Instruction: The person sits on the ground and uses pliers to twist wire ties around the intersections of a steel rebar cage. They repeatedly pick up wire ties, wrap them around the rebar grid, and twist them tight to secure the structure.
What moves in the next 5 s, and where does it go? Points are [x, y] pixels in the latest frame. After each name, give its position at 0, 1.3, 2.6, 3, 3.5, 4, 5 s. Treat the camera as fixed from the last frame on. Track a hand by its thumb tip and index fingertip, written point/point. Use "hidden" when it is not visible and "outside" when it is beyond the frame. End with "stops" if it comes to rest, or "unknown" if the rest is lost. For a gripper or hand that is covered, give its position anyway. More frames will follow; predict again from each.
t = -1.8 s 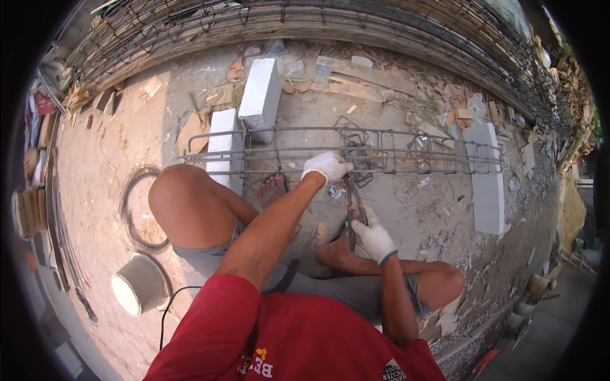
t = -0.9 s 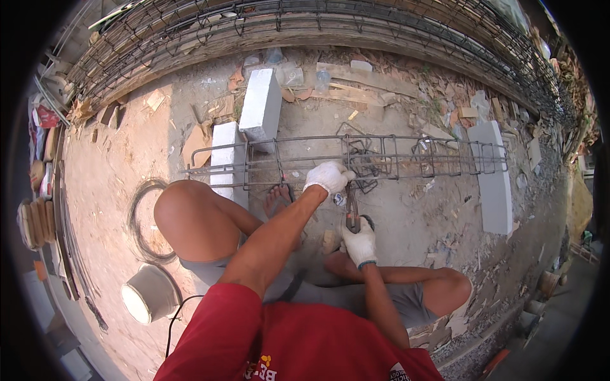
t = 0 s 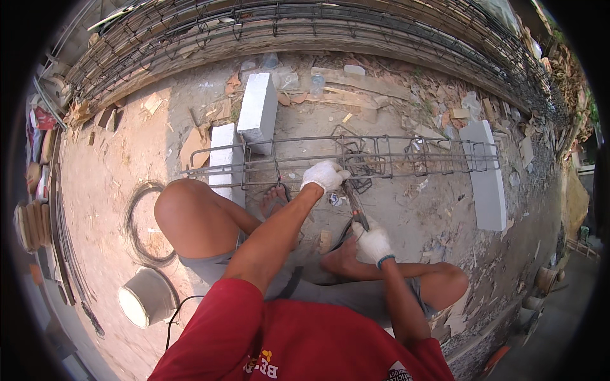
metal pliers: [356, 204] [354, 207] [334, 196] [345, 209] [347, 210] [355, 217] [325, 224]
left hand: [348, 175]/[341, 173] [342, 173]/[334, 172] [333, 168]/[337, 178] [342, 170]/[340, 179] [345, 181]/[346, 188] [354, 182]/[354, 190] [338, 211]/[339, 212]
right hand: [355, 223]/[356, 222] [352, 226]/[367, 222] [339, 213]/[351, 210] [336, 224]/[333, 226] [344, 221]/[352, 216] [354, 230]/[364, 228] [325, 234]/[320, 239]

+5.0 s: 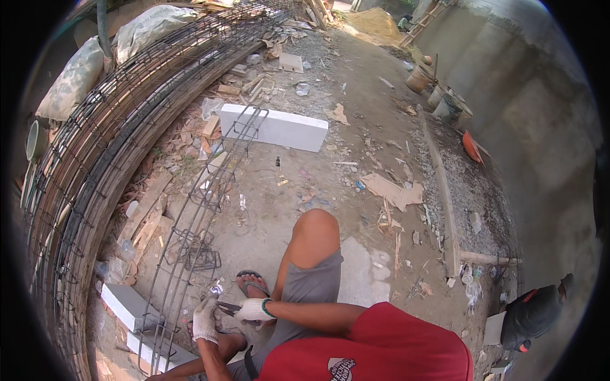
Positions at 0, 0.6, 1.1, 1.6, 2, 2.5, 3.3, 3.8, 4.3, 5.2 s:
metal pliers: [229, 309] [215, 312] [216, 306] [193, 254] [186, 280] stops
left hand: [212, 299]/[217, 297] [230, 283]/[234, 273] [135, 318]/[116, 301] [131, 364]/[120, 348] [167, 360]/[156, 344] [224, 324]/[223, 312] unknown
right hand: [236, 314]/[242, 317] [236, 314]/[231, 303] [233, 318]/[233, 311] [183, 269]/[180, 261] [190, 281]/[190, 273] [188, 278]/[183, 283] [61, 239]/[51, 223] [231, 159]/[228, 158] [323, 298]/[322, 295] [322, 277]/[328, 281]

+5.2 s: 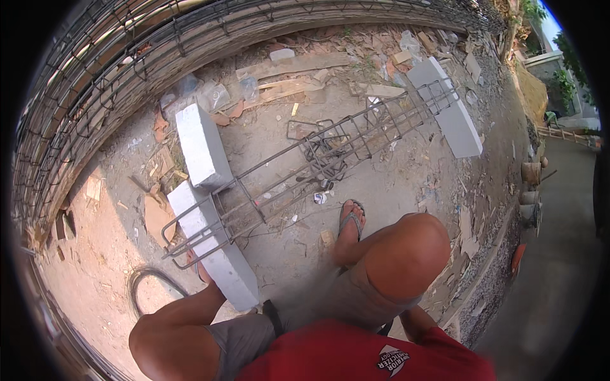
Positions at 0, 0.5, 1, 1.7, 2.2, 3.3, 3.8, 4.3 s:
square steel stirrup: [251, 199] [251, 199] [251, 199] [252, 193] [272, 183] [275, 186] [275, 186] hidden
left hand: [187, 300]/[192, 299] [92, 268]/[96, 259] [221, 230]/[217, 224] [245, 178]/[232, 163] [270, 173]/[257, 153] [218, 188]/[217, 178] [216, 187]/[213, 179] [314, 209]/[304, 192]
right hand: [400, 260]/[397, 265] [451, 157]/[448, 135] [281, 192]/[283, 183] [265, 220]/[266, 204] [283, 210]/[286, 195] [238, 236]/[239, 219] [247, 237]/[248, 223] [315, 209]/[316, 195]

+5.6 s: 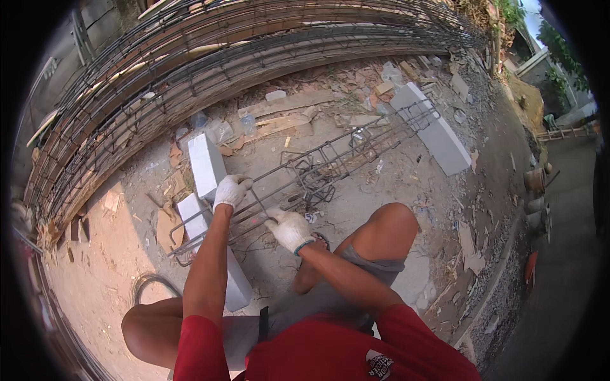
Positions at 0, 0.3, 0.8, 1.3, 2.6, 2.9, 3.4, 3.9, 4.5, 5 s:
thin wire tie: [266, 213] [265, 214] [259, 183] [258, 172] [247, 181] stops
left hand: [248, 181]/[246, 180] [242, 184]/[244, 182] [247, 185]/[246, 185] [260, 184]/[259, 184] [248, 183]/[247, 185] [250, 183]/[250, 184] [247, 183]/[247, 184] [246, 183]/[247, 185] [246, 181]/[247, 182] [248, 184]/[250, 186]
right hand: [267, 221]/[269, 212] [265, 224]/[267, 214] [276, 193]/[273, 184] [262, 158]/[265, 157] [251, 183]/[255, 180] [253, 181]/[257, 179] [257, 189]/[257, 184] [259, 185]/[259, 181] [246, 188]/[254, 184] [251, 184]/[258, 183]

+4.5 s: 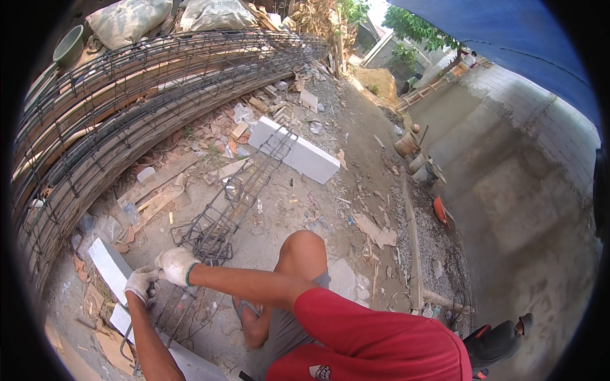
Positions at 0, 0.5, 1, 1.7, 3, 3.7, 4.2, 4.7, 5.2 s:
thin wire tie: [156, 271] [160, 270] [164, 267] [168, 263] [165, 271] [165, 276] [161, 276] [156, 280] [157, 275]
left hand: [155, 269]/[156, 269] [159, 271]/[160, 272] [163, 267]/[167, 269] [166, 267]/[171, 265] [156, 255]/[163, 261] [165, 277]/[162, 268] [163, 275]/[161, 269] [150, 280]/[148, 274] [163, 276]/[161, 273]
right hand: [160, 276]/[164, 269] [161, 270]/[167, 267] [165, 263]/[171, 262] [164, 256]/[166, 250] [188, 286]/[171, 276] [180, 297]/[178, 285] [175, 301]/[183, 308] [168, 305]/[174, 311] [146, 271]/[147, 265]

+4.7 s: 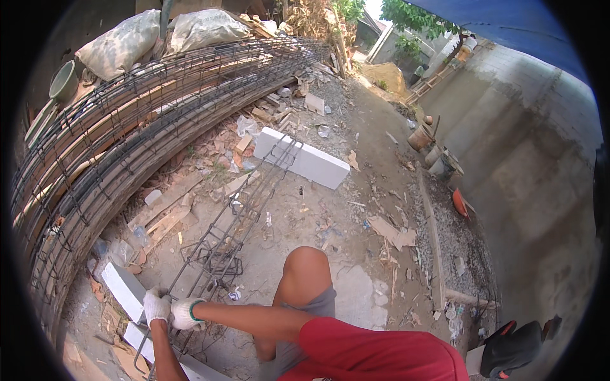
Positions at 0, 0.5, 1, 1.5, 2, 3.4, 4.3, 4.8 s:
thin wire tie: [170, 298] [171, 293] [172, 288] [180, 281] [174, 284] [177, 284] [177, 286] [173, 290]
left hand: [165, 298]/[162, 293] [176, 294]/[175, 291] [176, 294]/[168, 287] [179, 292]/[177, 284] [180, 292]/[176, 287] [179, 291]/[176, 283] [178, 292]/[176, 285] [174, 295]/[171, 288]
right hand: [181, 322]/[187, 327] [161, 289]/[162, 283] [167, 273]/[174, 269] [179, 272]/[178, 267] [175, 272]/[167, 264] [177, 279]/[178, 274] [188, 281]/[188, 276] [225, 269]/[226, 261]

